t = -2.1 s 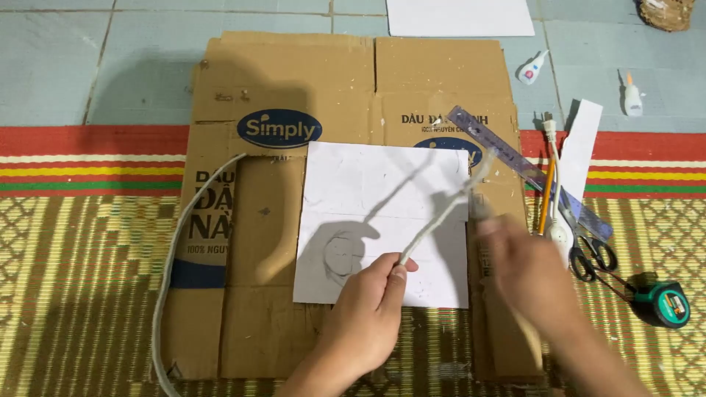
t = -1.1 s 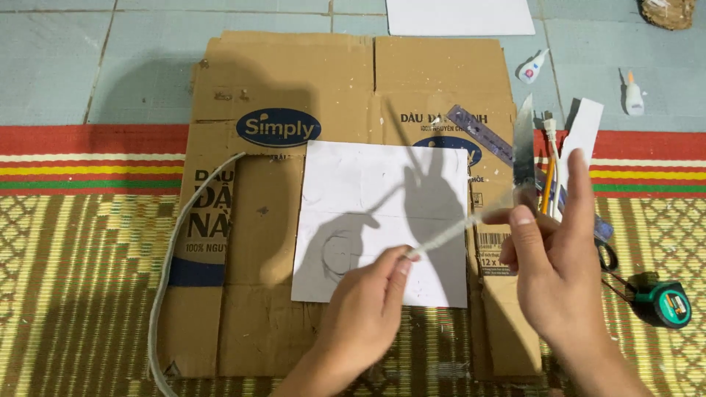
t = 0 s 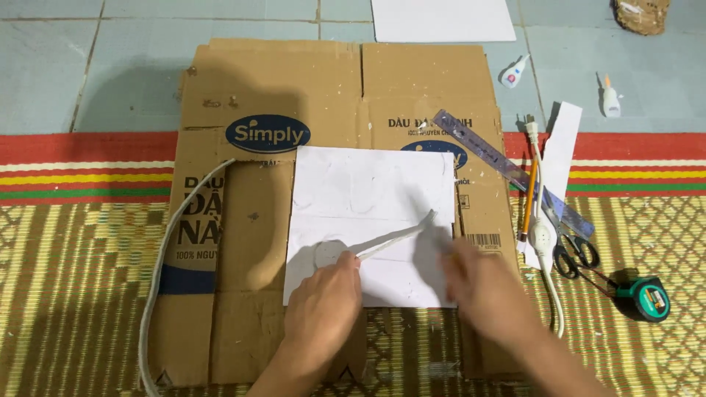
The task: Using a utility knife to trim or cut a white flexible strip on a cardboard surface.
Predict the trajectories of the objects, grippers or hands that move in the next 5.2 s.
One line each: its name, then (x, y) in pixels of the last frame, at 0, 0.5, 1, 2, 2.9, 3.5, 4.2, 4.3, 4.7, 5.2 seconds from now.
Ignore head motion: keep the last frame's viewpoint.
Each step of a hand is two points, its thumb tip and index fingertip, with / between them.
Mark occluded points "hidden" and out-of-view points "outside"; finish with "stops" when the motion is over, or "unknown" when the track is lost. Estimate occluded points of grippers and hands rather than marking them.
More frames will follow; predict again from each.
knife with orange handle: (447, 248) (453, 240) (426, 254) (427, 252) (431, 255) (420, 252) (428, 244) (417, 258) (417, 250) (417, 250)
right hand: (446, 272)/(442, 237) (459, 259)/(463, 281) (437, 269)/(432, 273) (432, 266)/(426, 290) (434, 250)/(429, 291) (432, 258)/(434, 298) (438, 250)/(435, 288) (423, 266)/(422, 276) (424, 259)/(430, 269) (424, 261)/(431, 278)

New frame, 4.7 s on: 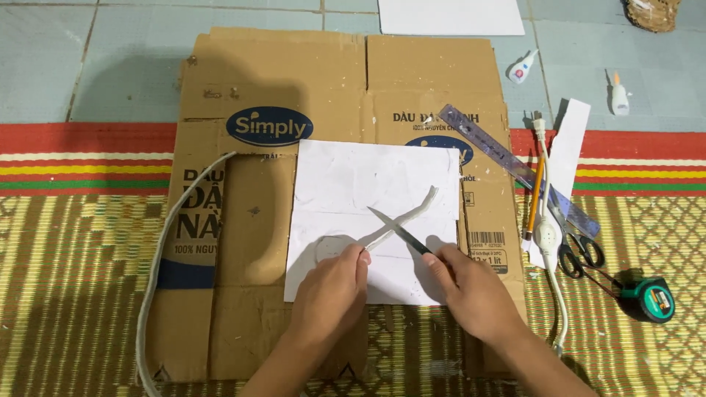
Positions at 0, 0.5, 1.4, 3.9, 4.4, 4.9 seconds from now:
white flexible cable strip: (371, 246) (371, 246) (384, 256) (392, 275) stops
left hand: (361, 259)/(359, 269) (361, 259)/(360, 271) (372, 273)/(370, 278) (161, 200)/(158, 198) unknown
right hand: (429, 257)/(434, 267) (428, 259)/(435, 276) (423, 260)/(438, 279) (426, 260)/(439, 291) (427, 262)/(436, 293) (428, 265)/(438, 298)

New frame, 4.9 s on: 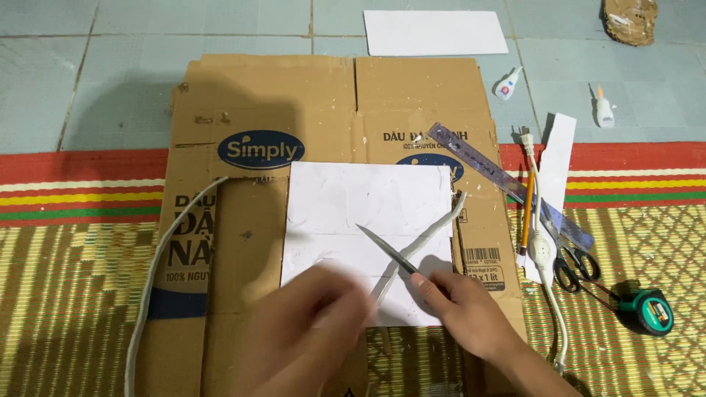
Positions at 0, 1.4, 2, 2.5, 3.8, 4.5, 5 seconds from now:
white flexible cable strip: (383, 293) (390, 278) (389, 268) (386, 280) (363, 249) stops
knife with orange handle: (409, 268) (402, 269) (419, 268) (426, 283) (400, 264) (397, 267) (407, 259)
left hand: (382, 296)/(387, 300) (394, 291)/(399, 277) (390, 281)/(403, 276) (387, 302)/(394, 284) (367, 260)/(375, 253) (363, 265)/(371, 271) (366, 262)/(370, 265)
right hand: (416, 282)/(428, 315) (415, 280)/(410, 294) (435, 291)/(427, 313) (441, 288)/(436, 290) (413, 275)/(409, 278) (417, 278)/(409, 288) (421, 279)/(417, 275)

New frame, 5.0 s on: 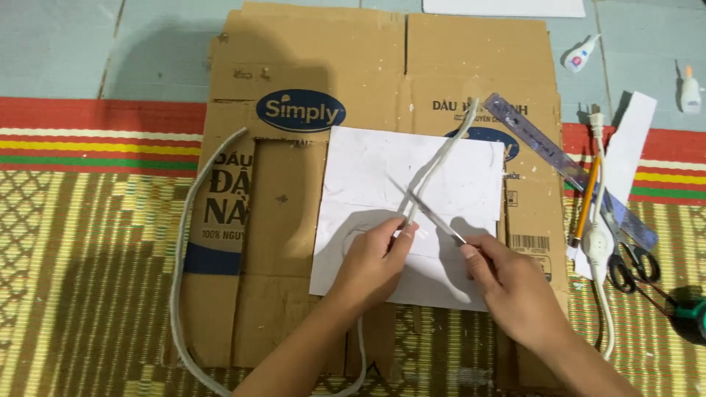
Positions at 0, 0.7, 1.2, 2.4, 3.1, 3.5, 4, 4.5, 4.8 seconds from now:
white flexible cable strip: (407, 222) (409, 230) (411, 240) (414, 228) (419, 237) (424, 230) (419, 235) stops
knife with orange handle: (452, 233) (465, 228) (465, 227) (465, 223) (459, 224) (467, 221) (457, 236) (472, 225) (454, 241)
left hand: (410, 232)/(412, 236) (408, 247)/(411, 242) (453, 285)/(410, 239) (411, 240)/(410, 241) (408, 256)/(410, 232) (418, 254)/(417, 230) (411, 254)/(414, 233) (413, 253)/(416, 233) (416, 257)/(418, 234)
right hand: (466, 253)/(461, 250) (478, 248)/(470, 248) (483, 242)/(470, 256) (481, 245)/(476, 245) (479, 248)/(477, 239) (481, 243)/(477, 227) (479, 256)/(471, 241) (488, 247)/(484, 236) (470, 263)/(462, 247)

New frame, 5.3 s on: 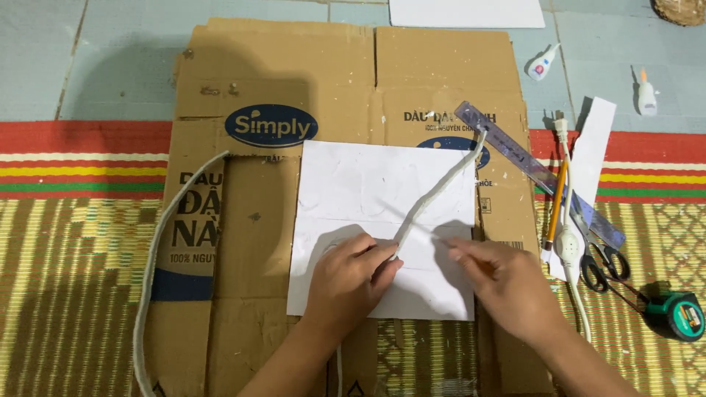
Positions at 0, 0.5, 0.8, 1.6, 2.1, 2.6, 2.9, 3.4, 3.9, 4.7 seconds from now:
knife with orange handle: (441, 239) (441, 244) (458, 233) (470, 223) (468, 227) (487, 211) (499, 208) (446, 248) (433, 253) (416, 258)
left hand: (396, 265)/(393, 247) (397, 265)/(391, 260) (396, 267)/(391, 261) (396, 268)/(392, 262) (388, 270)/(383, 273) (383, 274)/(376, 277) (382, 274)/(376, 277) (389, 265)/(386, 264) (390, 262)/(382, 265) (387, 260)/(383, 258)
right hand: (457, 263)/(449, 248) (461, 265)/(449, 250) (472, 251)/(468, 238) (486, 244)/(479, 235) (492, 242)/(486, 231) (506, 234)/(504, 223) (517, 229)/(515, 219) (464, 267)/(448, 252) (448, 269)/(438, 260) (427, 278)/(416, 254)

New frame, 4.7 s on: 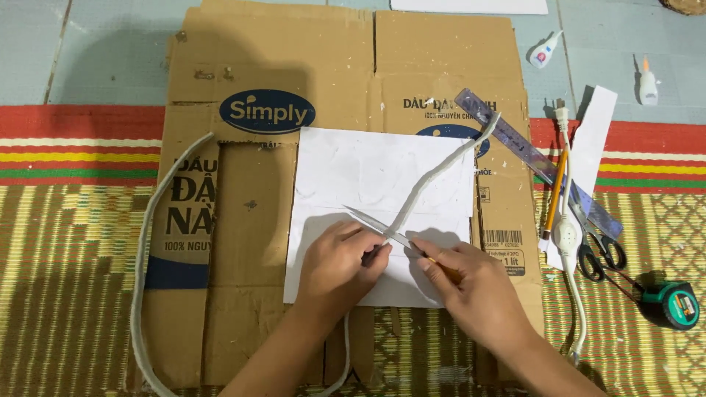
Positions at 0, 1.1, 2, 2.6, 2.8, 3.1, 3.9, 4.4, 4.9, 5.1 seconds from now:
white flexible cable strip: (389, 238) (399, 225) stops
left hand: (383, 250)/(380, 247) (391, 244)/(400, 251) (392, 239)/(404, 236) (391, 236)/(399, 252) (390, 236)/(392, 259) (392, 239)/(405, 229) (392, 239)/(407, 226) (391, 234)/(391, 259) (389, 244)/(405, 241) (390, 236)/(386, 261)
right hand: (423, 268)/(413, 243) (419, 265)/(408, 232) (419, 264)/(408, 235) (418, 263)/(407, 234) (420, 262)/(409, 233) (418, 264)/(408, 236) (417, 265)/(406, 236) stops

